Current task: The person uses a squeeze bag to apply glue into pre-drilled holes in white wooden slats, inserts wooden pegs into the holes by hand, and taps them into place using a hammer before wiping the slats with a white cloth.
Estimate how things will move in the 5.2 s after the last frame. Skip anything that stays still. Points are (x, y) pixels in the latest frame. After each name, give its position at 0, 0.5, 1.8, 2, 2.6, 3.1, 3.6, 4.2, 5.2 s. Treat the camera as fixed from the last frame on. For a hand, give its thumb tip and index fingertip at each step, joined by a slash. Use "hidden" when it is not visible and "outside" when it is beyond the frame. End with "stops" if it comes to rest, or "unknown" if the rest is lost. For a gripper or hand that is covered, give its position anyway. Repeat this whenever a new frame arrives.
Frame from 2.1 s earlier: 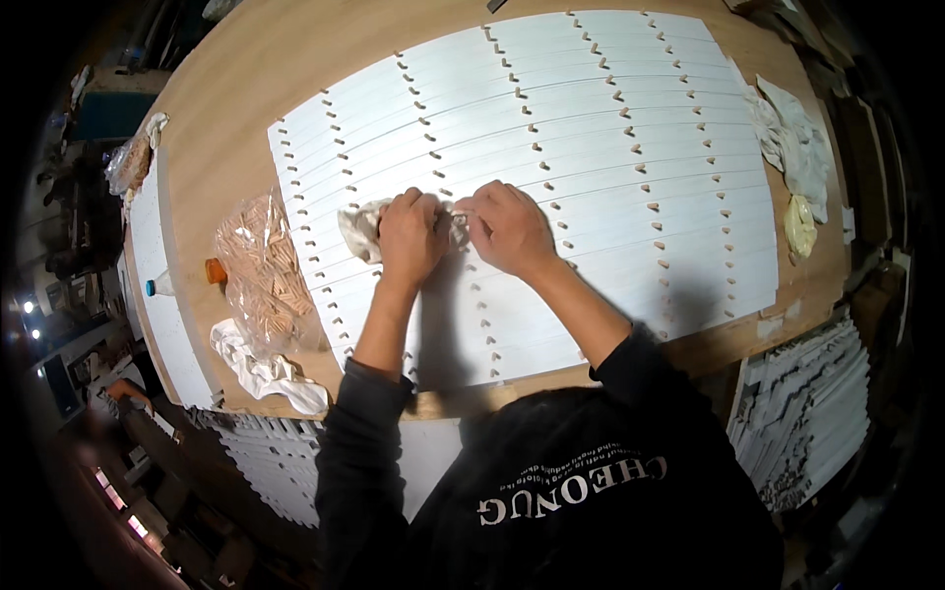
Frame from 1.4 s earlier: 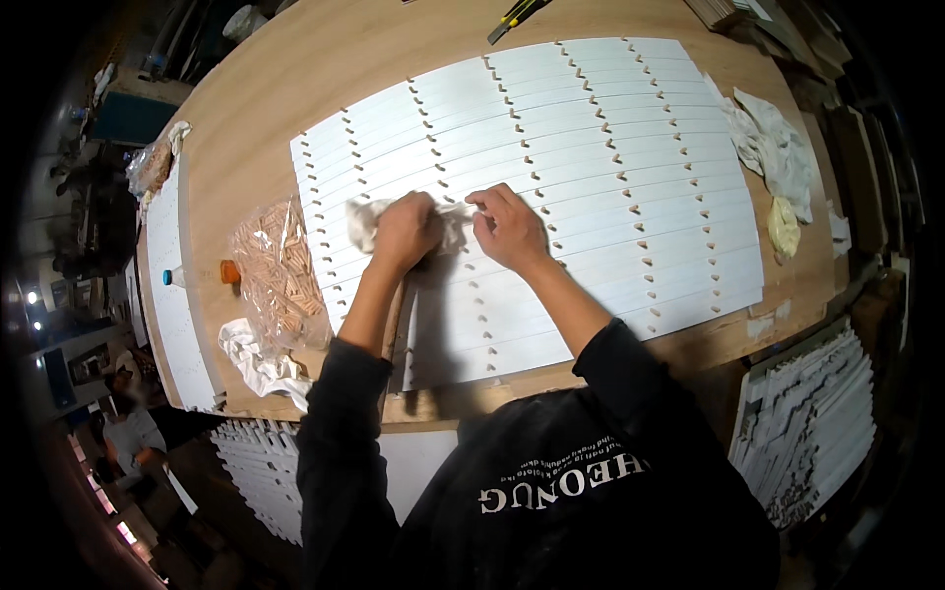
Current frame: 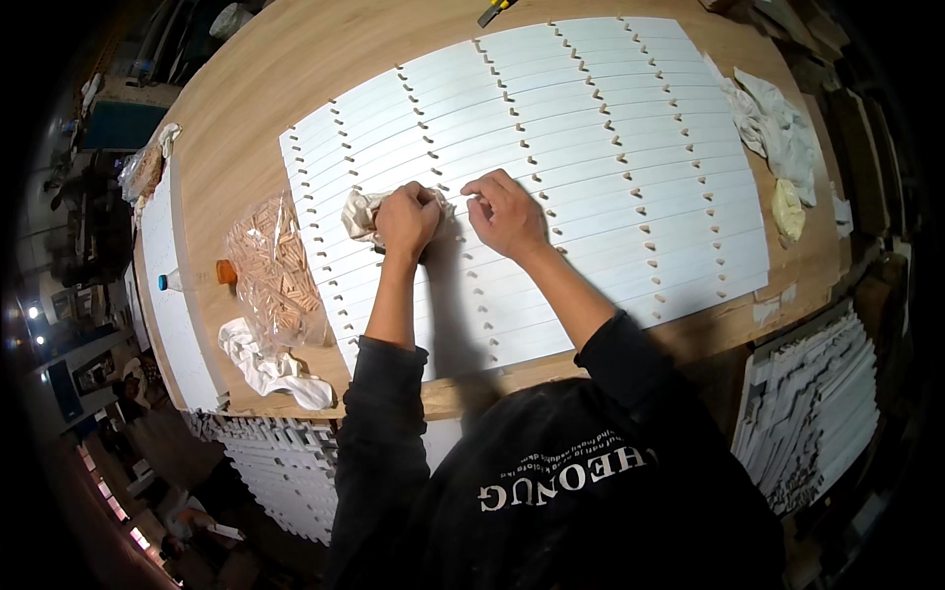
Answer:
stained off-white wiping rag: (372, 214) (373, 208) (415, 200) (488, 248) outside outside stops
wooden-handled ball-peen hammer: (393, 307) (393, 307) (393, 307) (393, 307) (393, 307) (394, 287) (435, 240) (401, 405) (469, 371)
left hand: (431, 202)/(427, 200) (438, 201)/(429, 203) (382, 236)/(377, 219) (433, 256)/(443, 251) (448, 350)/(417, 317) (403, 323)/(396, 311) (435, 273)/(423, 255) (407, 422)/(406, 419) (463, 406)/(456, 392)
right hand: (474, 202)/(471, 195) (476, 198)/(472, 192) (517, 245)/(515, 221) (508, 298)/(515, 245) (656, 32)/(647, 25) (499, 238)/(491, 208) (483, 207)/(479, 165) (457, 309)/(458, 238) (503, 347)/(510, 286)

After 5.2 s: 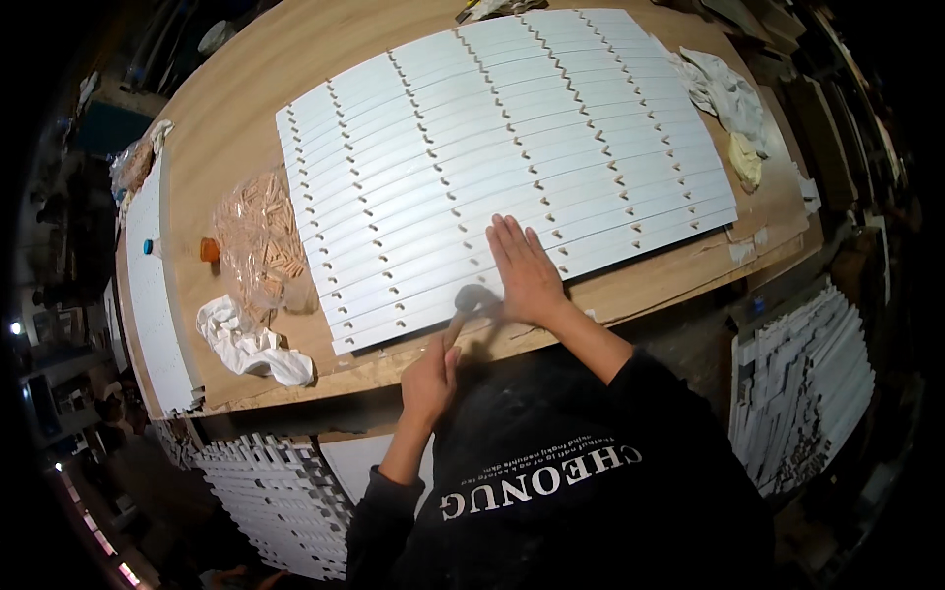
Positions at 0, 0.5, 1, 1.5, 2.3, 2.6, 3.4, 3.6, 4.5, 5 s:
wooden-handled ball-peen hammer: (458, 324) (449, 320) (443, 280) (432, 287) (456, 262) (442, 238) (424, 295) (412, 306) (400, 225) (414, 212)
left hand: (454, 355)/(446, 343) (453, 339)/(445, 328) (444, 305)/(437, 297) (433, 327)/(436, 317) (439, 303)/(438, 300) (444, 276)/(435, 275) (446, 327)/(438, 318) (424, 336)/(419, 328) (399, 249)/(397, 247) (399, 238)/(398, 239)
right hand: (491, 299)/(495, 229) (489, 308)/(495, 230) (496, 305)/(496, 228) (541, 138)/(545, 108) (536, 120)/(541, 93) (533, 119)/(538, 93) (542, 123)/(543, 100) (543, 126)/(543, 102) (534, 130)/(536, 105) (533, 131)/(536, 107)

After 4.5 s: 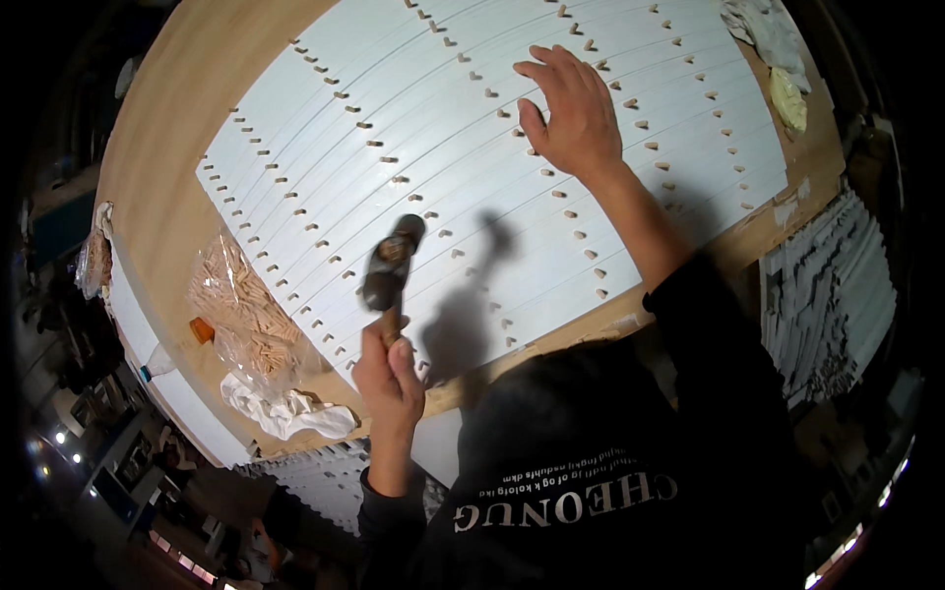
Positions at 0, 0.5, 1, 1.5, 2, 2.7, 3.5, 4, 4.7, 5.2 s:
wooden-handled ball-peen hammer: (390, 307) (400, 271) (372, 274) (368, 241) (335, 253) (332, 230) (337, 181) (291, 148) (278, 101) (281, 95)
left hand: (399, 335)/(396, 318) (393, 309)/(392, 300) (381, 300)/(384, 295) (368, 275)/(367, 275) (357, 278)/(361, 276) (356, 255)/(360, 256) (338, 209)/(341, 219) (309, 178)/(317, 193) (293, 129)/(299, 150) (283, 113)/(287, 132)

